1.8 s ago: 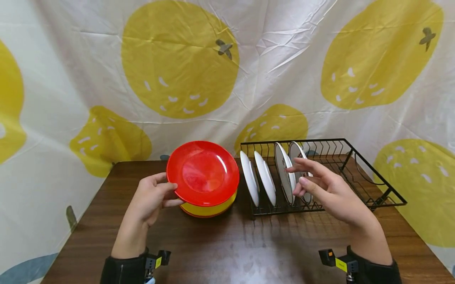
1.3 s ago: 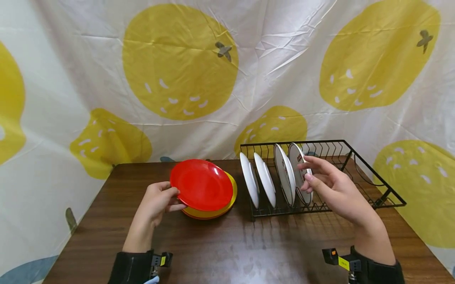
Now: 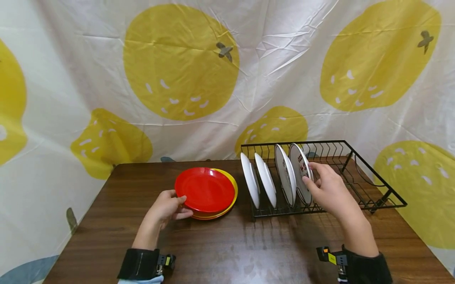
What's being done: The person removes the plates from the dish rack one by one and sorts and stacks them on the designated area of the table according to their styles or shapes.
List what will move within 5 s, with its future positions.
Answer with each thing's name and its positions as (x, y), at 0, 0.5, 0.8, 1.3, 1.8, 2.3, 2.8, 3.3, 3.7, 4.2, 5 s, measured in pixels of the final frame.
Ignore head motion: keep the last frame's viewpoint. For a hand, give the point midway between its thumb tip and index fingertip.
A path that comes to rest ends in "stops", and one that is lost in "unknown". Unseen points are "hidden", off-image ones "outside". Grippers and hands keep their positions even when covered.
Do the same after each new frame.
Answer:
white plate with red characters: (301, 173) (301, 173) (301, 173) (301, 173) (301, 172) (305, 169) (322, 145) (305, 144) (280, 153) (263, 161) (264, 168)
left hand: (186, 192) (184, 195) (182, 195) (183, 190) (184, 185) (182, 182) (185, 171) (191, 165) (205, 168) (230, 161) (229, 162)
right hand: (296, 169) (297, 170) (297, 170) (299, 172) (301, 176) (306, 171) (327, 161) (319, 161) (300, 165) (289, 173) (301, 162)

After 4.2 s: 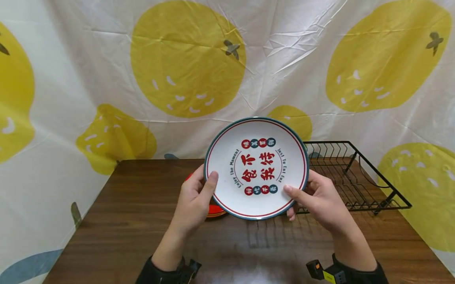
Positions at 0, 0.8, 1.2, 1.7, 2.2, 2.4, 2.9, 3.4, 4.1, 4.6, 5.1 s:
white plate with red characters: (257, 168) (257, 175) (258, 180) (256, 181) (255, 182) (255, 183) (253, 182) (220, 162) (141, 174) (132, 185) (139, 195)
left hand: (219, 167) (218, 168) (217, 173) (216, 176) (215, 175) (215, 176) (214, 174) (178, 156) (110, 174) (102, 186) (111, 191)
right hand: (278, 177) (291, 166) (290, 170) (287, 171) (285, 173) (285, 173) (283, 174) (293, 169) (304, 165) stops

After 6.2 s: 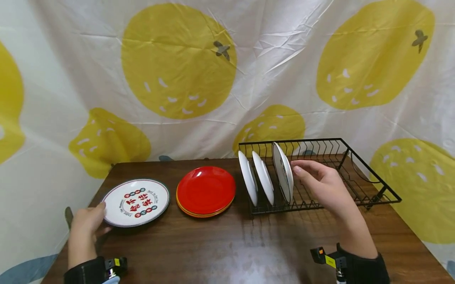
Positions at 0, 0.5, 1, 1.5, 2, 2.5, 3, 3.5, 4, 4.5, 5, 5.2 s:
white plate with red characters: (283, 173) (282, 170) (284, 171) (284, 171) (284, 170) (284, 171) (287, 171) (297, 149) (285, 144) (264, 149) (241, 162) (241, 162)
left hand: (108, 203) (106, 206) (101, 196) (121, 173) (141, 165) (170, 158) (180, 160) (175, 159) (180, 158) (200, 163) (198, 161) (197, 160)
right hand: (285, 163) (278, 169) (282, 174) (283, 177) (283, 177) (283, 177) (286, 174) (301, 160) (296, 159) (282, 162) (262, 176) (260, 177)

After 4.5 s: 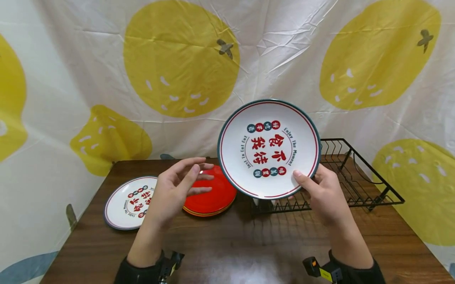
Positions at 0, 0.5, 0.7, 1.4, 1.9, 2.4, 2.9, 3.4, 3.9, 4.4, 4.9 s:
white plate with red characters: (269, 149) (246, 161) (245, 162) (250, 170) (251, 174) (251, 174) (250, 174) (247, 174) (172, 153) (130, 184) (131, 194)
left hand: (202, 162) (200, 160) (200, 159) (205, 163) (208, 167) (207, 167) (207, 167) (204, 167) (139, 156) (102, 185) (104, 194)
right hand: (285, 162) (264, 176) (263, 177) (286, 167) (284, 171) (283, 171) (283, 171) (279, 171) (282, 164) (274, 168) (265, 173)

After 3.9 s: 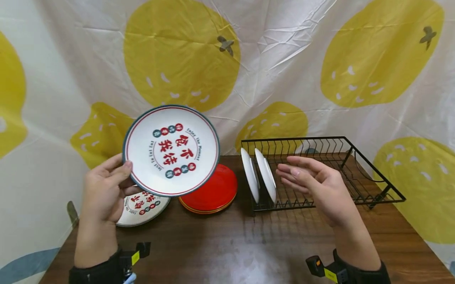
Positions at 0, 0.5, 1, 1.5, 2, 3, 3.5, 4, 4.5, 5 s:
white plate with red characters: (171, 151) (129, 180) (131, 190) (134, 193) (138, 198) stops
white plate with wide teal lettered rim: (265, 175) (265, 175) (265, 175) (265, 175) (265, 173) (265, 173) (267, 170) (274, 168) (279, 163) (282, 150)
left hand: (138, 154) (103, 182) (106, 191) (109, 198) (112, 205) (119, 185) (126, 179) (124, 178) (129, 173) (152, 162)
right hand: (280, 162) (273, 166) (264, 171) (260, 174) (261, 178) (261, 181) (263, 180) (276, 175) (283, 169) (291, 160)

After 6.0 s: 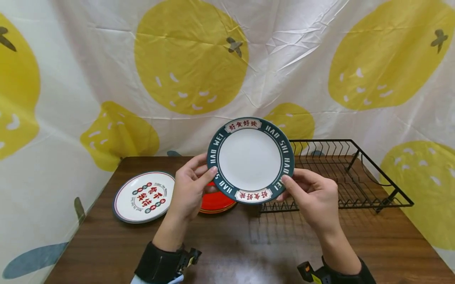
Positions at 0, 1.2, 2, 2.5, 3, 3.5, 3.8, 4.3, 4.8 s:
white plate with wide teal lettered rim: (251, 160) (254, 172) (252, 175) (251, 175) (250, 175) (247, 174) (205, 153) (158, 145) (145, 166)
left hand: (213, 158) (215, 164) (213, 165) (213, 165) (214, 165) (208, 163) (171, 152) (127, 150) (118, 168)
right hand: (275, 174) (285, 167) (281, 169) (281, 169) (280, 169) (279, 167) (282, 163) (281, 163) (279, 165)

